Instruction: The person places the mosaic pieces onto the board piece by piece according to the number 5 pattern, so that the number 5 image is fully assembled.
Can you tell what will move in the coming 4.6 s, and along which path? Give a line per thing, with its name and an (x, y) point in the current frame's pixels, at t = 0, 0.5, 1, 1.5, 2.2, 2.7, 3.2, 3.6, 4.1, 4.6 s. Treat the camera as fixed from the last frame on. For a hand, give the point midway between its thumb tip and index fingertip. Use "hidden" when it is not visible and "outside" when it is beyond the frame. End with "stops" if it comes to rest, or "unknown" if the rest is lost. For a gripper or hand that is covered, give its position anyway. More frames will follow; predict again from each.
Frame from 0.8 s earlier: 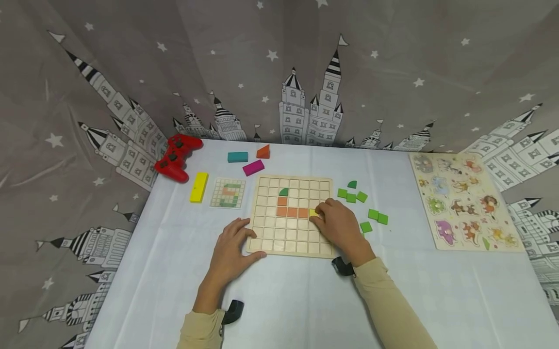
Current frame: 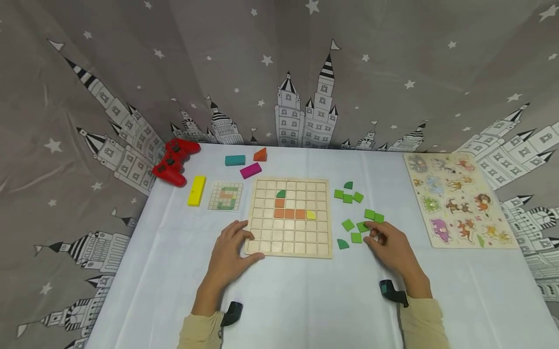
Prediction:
green square tile: (362, 227) (362, 229) (353, 223) (327, 206) (290, 194) stops
green square tile: (379, 218) (379, 218) (379, 218) (379, 218) (379, 218) (379, 218) (379, 219) (378, 219) (370, 208) (308, 194)
right hand: (354, 232) (354, 231) (347, 226) (319, 207) (283, 194) (282, 194) (333, 202) (368, 219) (358, 209) (297, 195)

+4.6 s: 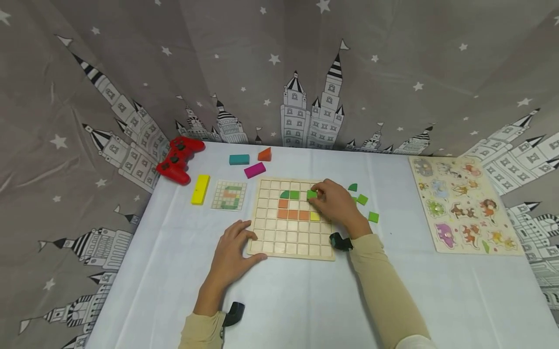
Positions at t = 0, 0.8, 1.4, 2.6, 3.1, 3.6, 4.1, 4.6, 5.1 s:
green square tile: (374, 217) (374, 217) (373, 218) (315, 195) stops
green square tile: (360, 241) (360, 241) (360, 241) (360, 241) (360, 241) (360, 241) (360, 241) (352, 234) (316, 226)
right hand: (301, 196) (314, 195) (363, 218) (305, 196) (304, 197) (328, 208) (352, 240) (342, 236) (308, 227)

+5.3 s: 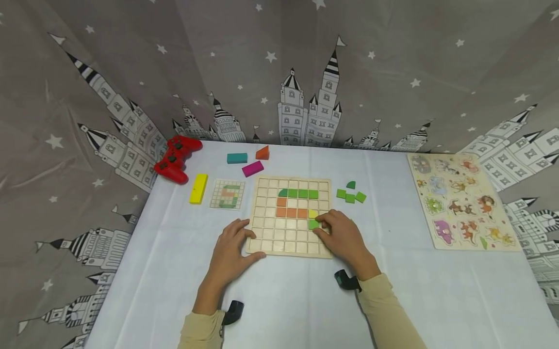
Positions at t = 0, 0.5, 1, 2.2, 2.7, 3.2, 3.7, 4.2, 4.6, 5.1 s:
green square tile: (350, 225) (350, 225) (351, 224) (314, 235) stops
right hand: (305, 226) (324, 222) (342, 227) (305, 237) (305, 238) (331, 241) (333, 248) stops

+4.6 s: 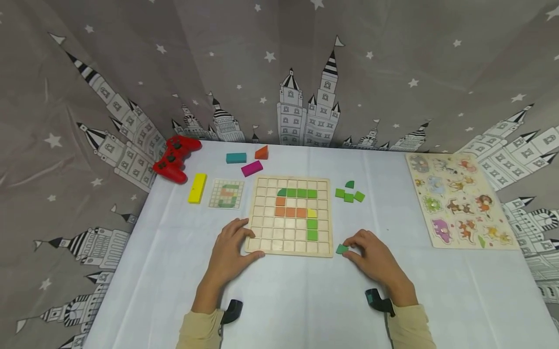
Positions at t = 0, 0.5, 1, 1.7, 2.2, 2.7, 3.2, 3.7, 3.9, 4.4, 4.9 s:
dark green quarter-circle tile: (341, 249) (341, 247) (315, 247) (312, 246) stops
green square tile: (360, 196) (360, 196) (360, 196) (360, 196) (360, 196) (360, 196) (359, 197) (315, 230) (302, 243) stops
right hand: (332, 250) (330, 248) (305, 248) (301, 247) (337, 213) (351, 199) (351, 199) (310, 231) (295, 244) (294, 247) (296, 240)

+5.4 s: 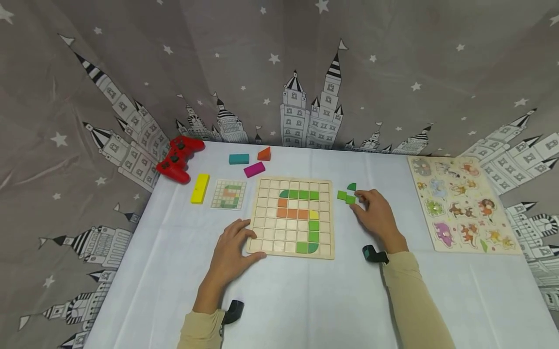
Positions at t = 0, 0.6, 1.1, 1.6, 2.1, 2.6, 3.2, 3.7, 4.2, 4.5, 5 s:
green square tile: (350, 200) (348, 206) (298, 242) (291, 247) stops
dark green quarter-circle tile: (352, 187) (352, 187) (352, 187) (352, 187) (352, 187) (352, 187) (352, 186) (355, 183) (358, 186) (356, 186) (281, 241)
right hand: (342, 200) (338, 208) (289, 243) (283, 247) (283, 245) (333, 201) (345, 185) (345, 185) (348, 188) (343, 189) (273, 241)

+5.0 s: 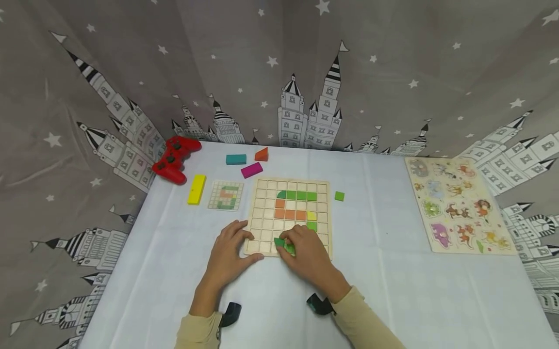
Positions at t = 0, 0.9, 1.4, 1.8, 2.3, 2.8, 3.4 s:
green square tile: (340, 196) (340, 196) (340, 196) (340, 196) (338, 198) (280, 235) (277, 236)
right hand: (271, 242) (266, 247) (323, 203) (333, 197) (329, 200) (275, 234) (272, 235)

